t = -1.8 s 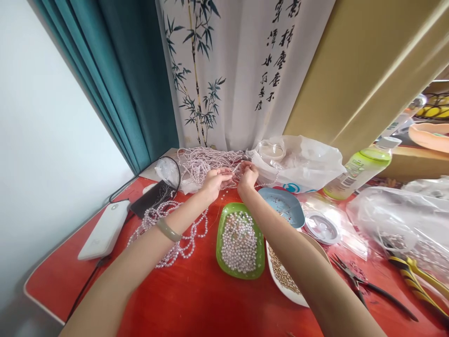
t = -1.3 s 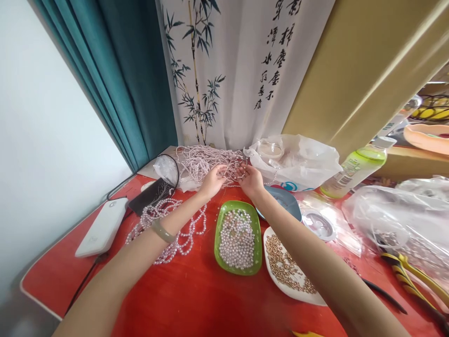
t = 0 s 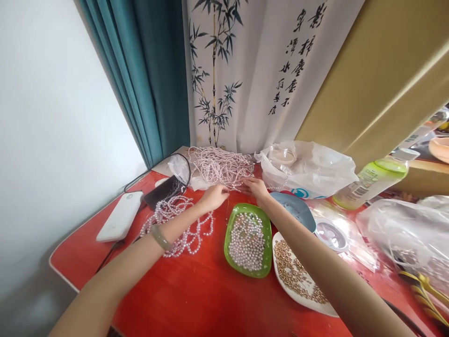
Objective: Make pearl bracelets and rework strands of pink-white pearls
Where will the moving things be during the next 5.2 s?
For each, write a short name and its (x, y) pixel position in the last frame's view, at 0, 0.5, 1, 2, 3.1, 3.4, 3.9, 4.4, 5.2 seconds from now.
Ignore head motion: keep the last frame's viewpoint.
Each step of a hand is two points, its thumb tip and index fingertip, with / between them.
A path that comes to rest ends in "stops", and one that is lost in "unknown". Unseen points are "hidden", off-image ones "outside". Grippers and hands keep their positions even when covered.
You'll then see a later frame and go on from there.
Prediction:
left hand: (228, 194)/(230, 195) (229, 188)/(236, 179) (237, 185)/(240, 177) (240, 180)/(240, 183) (242, 172)/(241, 173) (237, 166)/(236, 166) (240, 156)/(241, 158) (240, 163)/(241, 163) (242, 159)/(245, 159)
right hand: (241, 181)/(240, 180) (238, 183)/(237, 184) (237, 184)/(236, 190) (242, 178)/(242, 185) (222, 225)/(218, 226) (207, 218)/(207, 224) (246, 182)/(240, 193) (271, 197)/(267, 205) (273, 195)/(265, 198)

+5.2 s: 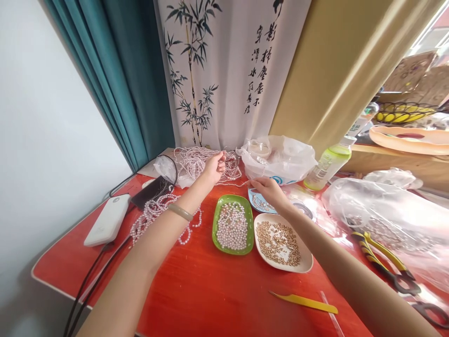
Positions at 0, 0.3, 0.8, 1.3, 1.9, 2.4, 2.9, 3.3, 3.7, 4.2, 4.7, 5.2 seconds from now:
left hand: (223, 153)/(225, 154) (223, 154)/(224, 154) (224, 157)/(225, 158) (231, 156)/(232, 157) (235, 156)/(233, 160) (235, 164)/(237, 165) (238, 160)/(238, 164) (238, 164)/(238, 166) (236, 166)/(235, 170) (235, 169)/(235, 172) (236, 175)/(237, 178) (241, 182)/(242, 187)

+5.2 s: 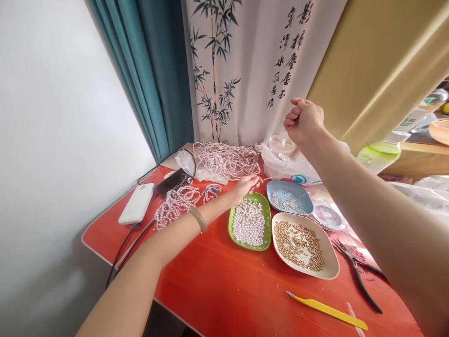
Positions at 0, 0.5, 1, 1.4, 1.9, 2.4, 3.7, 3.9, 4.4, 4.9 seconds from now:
left hand: (260, 179)/(261, 184) (261, 197)/(268, 202) (235, 203)/(239, 204) (195, 215)/(199, 215) (207, 221)/(207, 221) (239, 221)/(238, 225) (245, 162)/(246, 160) (238, 160)/(239, 158) (235, 158)/(232, 159) (233, 158)/(233, 157)
right hand: (301, 104)/(296, 101) (315, 101)/(314, 95) (279, 162)/(273, 166) (273, 199)/(269, 204) (270, 203)/(265, 209) (276, 212)/(268, 217) (255, 162)/(250, 160) (253, 160)/(254, 164) (290, 135)/(287, 139) (350, 123)/(347, 123)

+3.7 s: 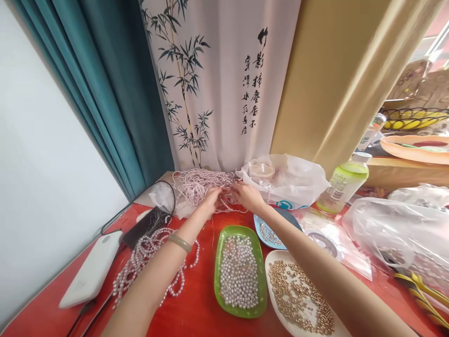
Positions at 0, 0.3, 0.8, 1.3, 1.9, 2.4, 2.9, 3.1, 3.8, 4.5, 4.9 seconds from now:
left hand: (225, 192)/(226, 190) (218, 191)/(219, 189) (214, 189)/(211, 190) (213, 188)/(212, 188) (235, 189)/(232, 183) (219, 179)/(220, 175) (221, 175)/(219, 173) (221, 180)/(219, 173) (221, 187)/(219, 183) (216, 185)/(220, 172) (218, 186)/(219, 190)
right hand: (235, 192)/(231, 189) (234, 190)/(236, 193) (265, 162)/(263, 167) (316, 149)/(314, 150) (245, 175)/(239, 176) (241, 178)/(239, 185) (220, 188)/(223, 190) (227, 184)/(226, 189) unknown

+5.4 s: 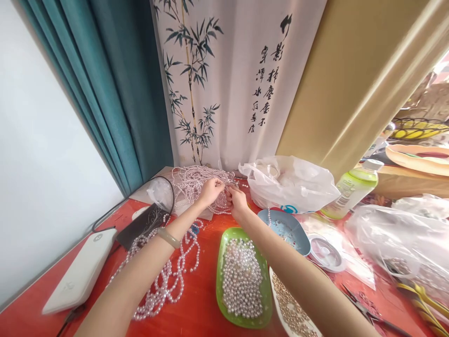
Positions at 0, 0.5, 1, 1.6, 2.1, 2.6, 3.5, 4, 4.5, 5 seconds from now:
left hand: (224, 185)/(224, 187) (228, 188)/(228, 188) (223, 185)/(224, 187) (216, 181)/(217, 184) (225, 187)/(224, 192) (227, 190)/(225, 193) (223, 189)/(224, 188) (232, 196)/(241, 196) (228, 191)/(234, 179) (227, 183)/(231, 184)
right hand: (230, 189)/(227, 191) (237, 185)/(238, 184) (240, 195)/(240, 196) (297, 191)/(297, 191) (376, 146)/(374, 137) (371, 98)/(354, 95) (332, 166)/(339, 171) (257, 198)/(252, 201) (244, 185)/(241, 188) (250, 186)/(253, 189)

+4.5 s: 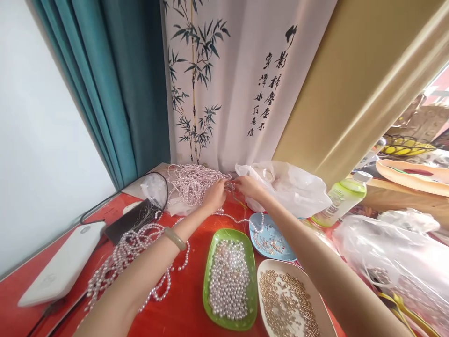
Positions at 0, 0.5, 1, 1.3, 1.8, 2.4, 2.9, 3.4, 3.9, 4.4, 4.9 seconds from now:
single pink-white pearl strand: (239, 221) (239, 221) (249, 223) (246, 225) (240, 199) (223, 162) (218, 151) (217, 155) (216, 163) (216, 170) (236, 196)
left hand: (223, 191)/(230, 180) (222, 183)/(226, 184) (227, 177)/(231, 178) (228, 180)/(231, 176) (239, 223)/(240, 228) (173, 151)/(176, 156) (152, 129)/(163, 134) (159, 135)/(142, 130) (156, 136)/(158, 147) (159, 146)/(162, 157) (174, 154)/(179, 156)
right hand: (239, 186)/(236, 189) (245, 188)/(247, 191) (265, 203)/(268, 207) (259, 202)/(259, 199) (263, 176)/(272, 172) (276, 172)/(284, 170) (278, 172)/(284, 168) (282, 174)/(288, 170) (280, 174)/(286, 170) (281, 175)/(287, 172) (260, 165)/(263, 164)

